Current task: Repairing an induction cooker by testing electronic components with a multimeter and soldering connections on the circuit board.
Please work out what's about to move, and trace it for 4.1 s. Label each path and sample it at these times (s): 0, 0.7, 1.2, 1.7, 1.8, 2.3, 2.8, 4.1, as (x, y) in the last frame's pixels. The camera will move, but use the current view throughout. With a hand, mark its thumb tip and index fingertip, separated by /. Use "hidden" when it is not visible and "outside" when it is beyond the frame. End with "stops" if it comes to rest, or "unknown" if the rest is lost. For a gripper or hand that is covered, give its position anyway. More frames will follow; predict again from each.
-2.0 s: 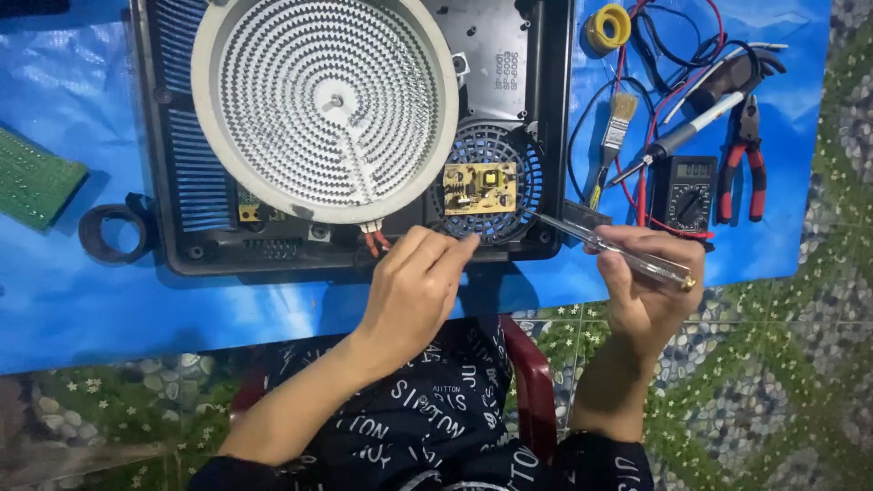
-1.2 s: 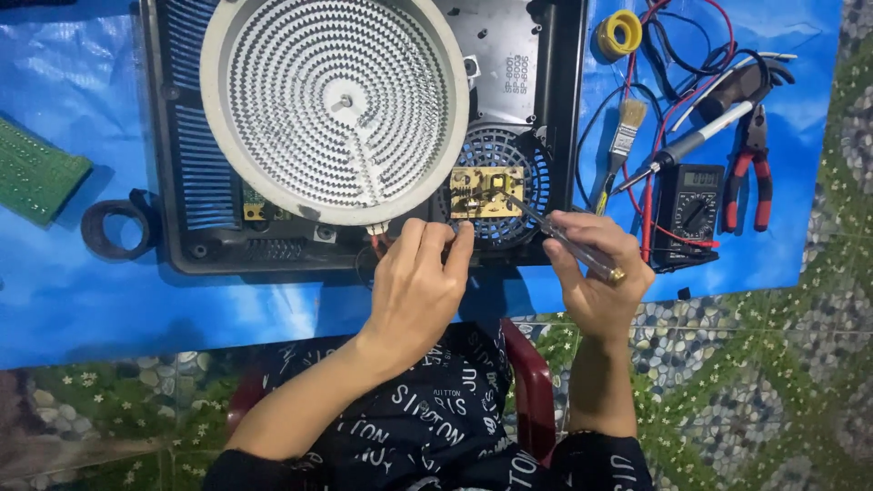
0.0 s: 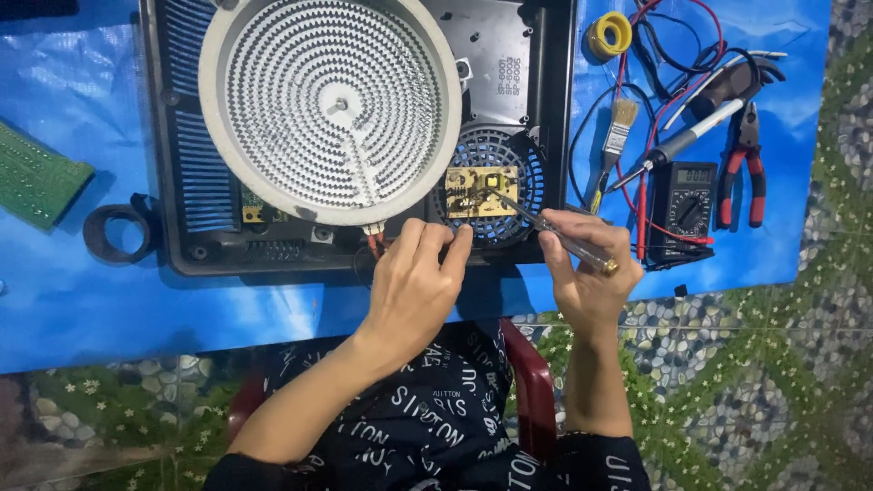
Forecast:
clear-handled tester screwdriver: (557, 232) (560, 207) (583, 213) (582, 214) (582, 217) (583, 212) (596, 225) (565, 228)
small yellow circuit board: (482, 191) (482, 191) (489, 169) (489, 170) (489, 171) (490, 170) (490, 172) (490, 178)
left hand: (441, 249)/(466, 233) (450, 251)/(466, 229) (447, 233)/(468, 209) (445, 222)/(473, 205) (447, 219)/(473, 203) (443, 217)/(474, 202) (441, 217)/(471, 202) (456, 213)/(478, 199)
right hand: (542, 225)/(566, 230) (530, 194)/(550, 195) (563, 194)/(584, 201) (563, 201)/(587, 203) (561, 202)/(586, 207) (564, 197)/(585, 204) (566, 205)/(589, 209) (546, 219)/(570, 222)

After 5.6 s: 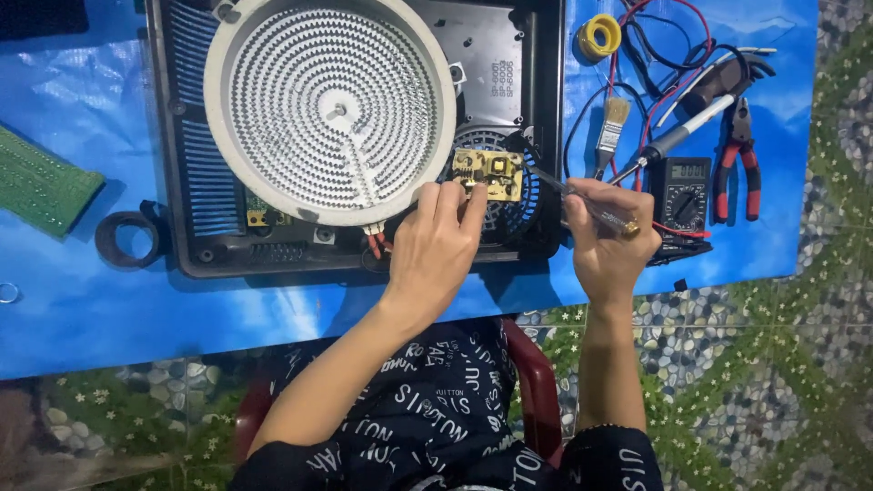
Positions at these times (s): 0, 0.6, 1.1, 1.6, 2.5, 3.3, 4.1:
clear-handled tester screwdriver: (587, 203) (543, 199) (512, 197) (499, 199) (493, 183) (502, 174) (511, 167)
left hand: (454, 205)/(478, 191) (455, 205)/(480, 192) (461, 207)/(481, 195) (465, 221)/(476, 217) (462, 225)/(469, 226) (457, 236)/(467, 212) (478, 227)/(475, 208)
right hand: (569, 190)/(591, 194) (537, 196)/(533, 185) (519, 194)/(521, 195) (503, 203)/(504, 199) (491, 190)/(500, 172) (492, 187)/(504, 172) (504, 189)/(507, 174)

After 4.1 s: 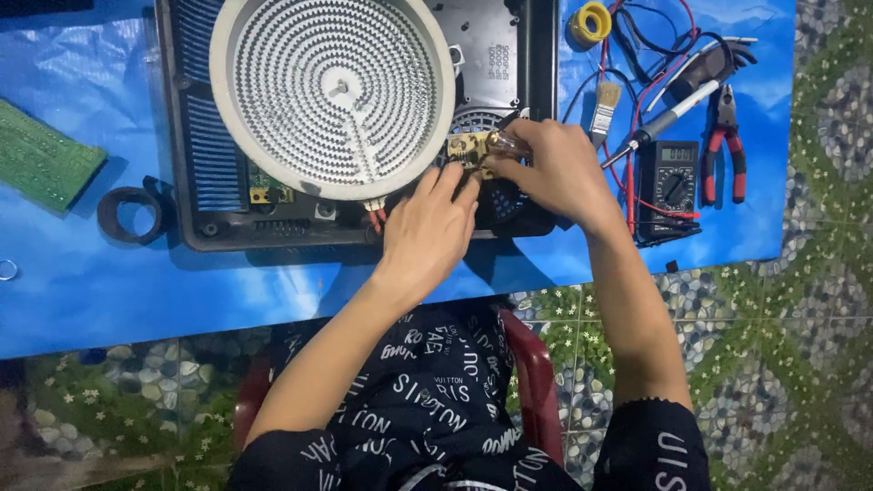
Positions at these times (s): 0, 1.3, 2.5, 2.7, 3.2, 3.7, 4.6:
clear-handled tester screwdriver: (507, 145) (513, 145) (516, 122) (514, 130) (512, 143) stops
left hand: (476, 202)/(473, 184) (477, 184)/(470, 169) (469, 173)/(475, 170) (458, 179)/(474, 169) (457, 178)/(475, 159) (468, 172)/(483, 164) (475, 163)/(489, 161)
right hand: (500, 166)/(503, 153) (521, 165)/(516, 147) (529, 135)/(523, 126) (527, 139)/(524, 127) (539, 146)/(537, 147) stops

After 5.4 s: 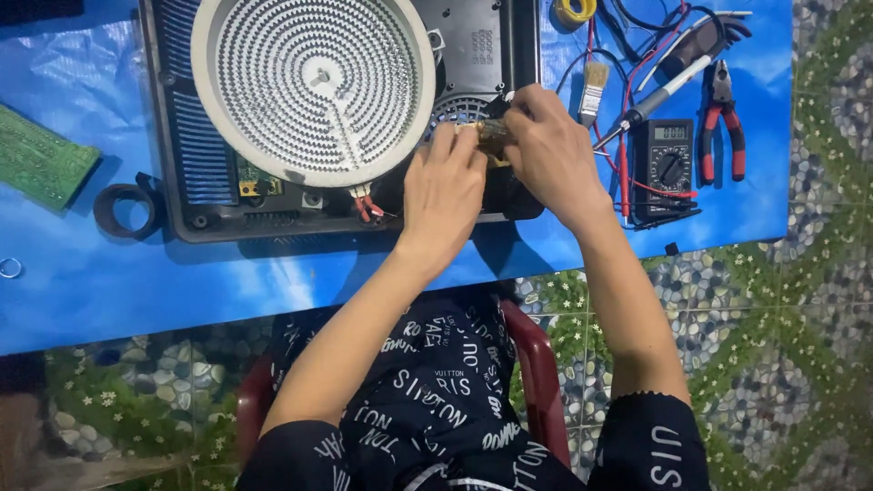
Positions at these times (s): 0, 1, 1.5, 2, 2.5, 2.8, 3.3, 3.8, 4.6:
clear-handled tester screwdriver: (496, 132) (500, 120) (496, 121) (506, 133) (509, 132) (508, 129) (507, 133) (515, 139) (636, 121)
small yellow circuit board: (483, 142) (481, 146) (478, 147) (479, 147) (497, 155) (500, 153) (500, 154) (498, 152) (495, 148)
left hand: (470, 162)/(471, 166) (474, 182)/(470, 174) (475, 183)/(472, 168) (477, 180)/(475, 162) (469, 148)/(481, 133) (473, 140)/(477, 137) (468, 144)/(479, 132) (487, 142)/(484, 123) (497, 169)/(483, 118)
right hand: (517, 138)/(519, 133) (510, 128)/(521, 123) (511, 133)/(521, 118) (520, 141)/(525, 123) (524, 132)/(528, 125) (526, 133)/(526, 123) (526, 128)/(534, 129) (511, 150)/(523, 139) (628, 115)/(643, 93)

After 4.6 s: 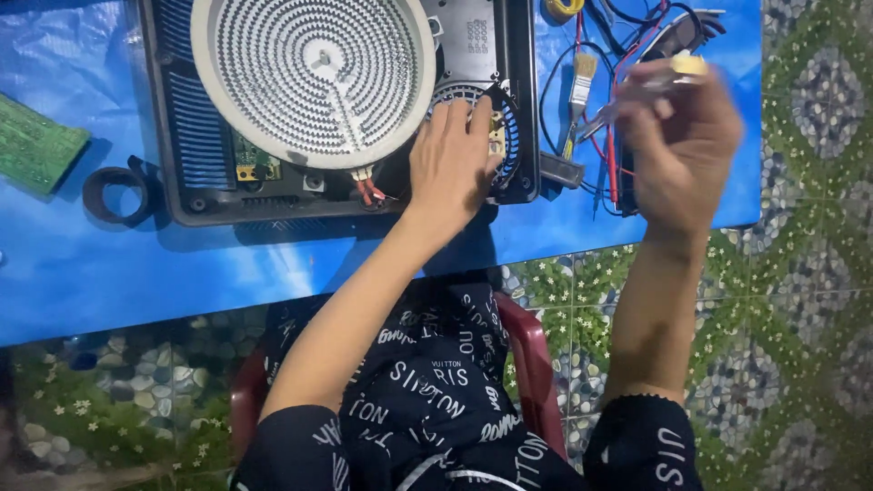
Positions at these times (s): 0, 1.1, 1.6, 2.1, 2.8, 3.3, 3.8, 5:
clear-handled tester screwdriver: (636, 98) (525, 149) (528, 147) (529, 145) (529, 148) (518, 142) (519, 142) (514, 153)
small yellow circuit board: (494, 134) (468, 132) stops
left hand: (495, 155)/(483, 103) (475, 205)/(446, 161) (468, 187)/(443, 152) (472, 183)/(444, 150) (473, 179)/(447, 148) (468, 180)/(445, 148) stops
right hand: (628, 93)/(642, 71) (521, 144)/(548, 140) (522, 140)/(550, 137) (526, 140)/(550, 137) (525, 141)/(548, 142) (510, 132)/(534, 132) (509, 131)/(533, 130) (494, 141)/(521, 144)

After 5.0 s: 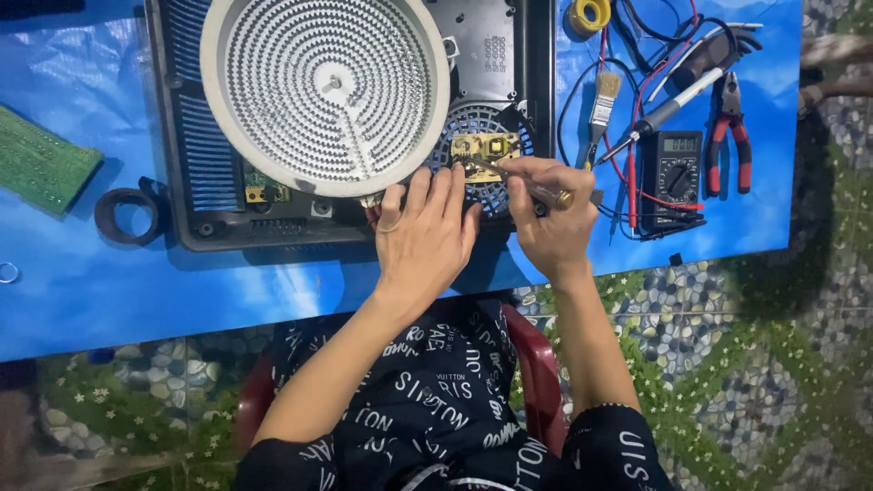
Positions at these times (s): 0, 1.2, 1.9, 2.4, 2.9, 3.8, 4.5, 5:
clear-handled tester screwdriver: (529, 185) (518, 116) (514, 95) (500, 102) (504, 116) (501, 128) (596, 87) (587, 88)
left hand: (478, 203)/(458, 168) (476, 202)/(457, 175) (478, 199)/(456, 179) (479, 200)/(458, 176) (476, 198)/(461, 164) (468, 203)/(454, 173) (486, 194)/(475, 164) (484, 196)/(474, 163)
right hand: (509, 172)/(537, 177) (490, 120)/(505, 107) (485, 102)/(491, 97) (470, 116)/(461, 106) (470, 131)/(468, 117) (475, 141)/(481, 129) (586, 81)/(621, 46) (677, 82)/(693, 79)

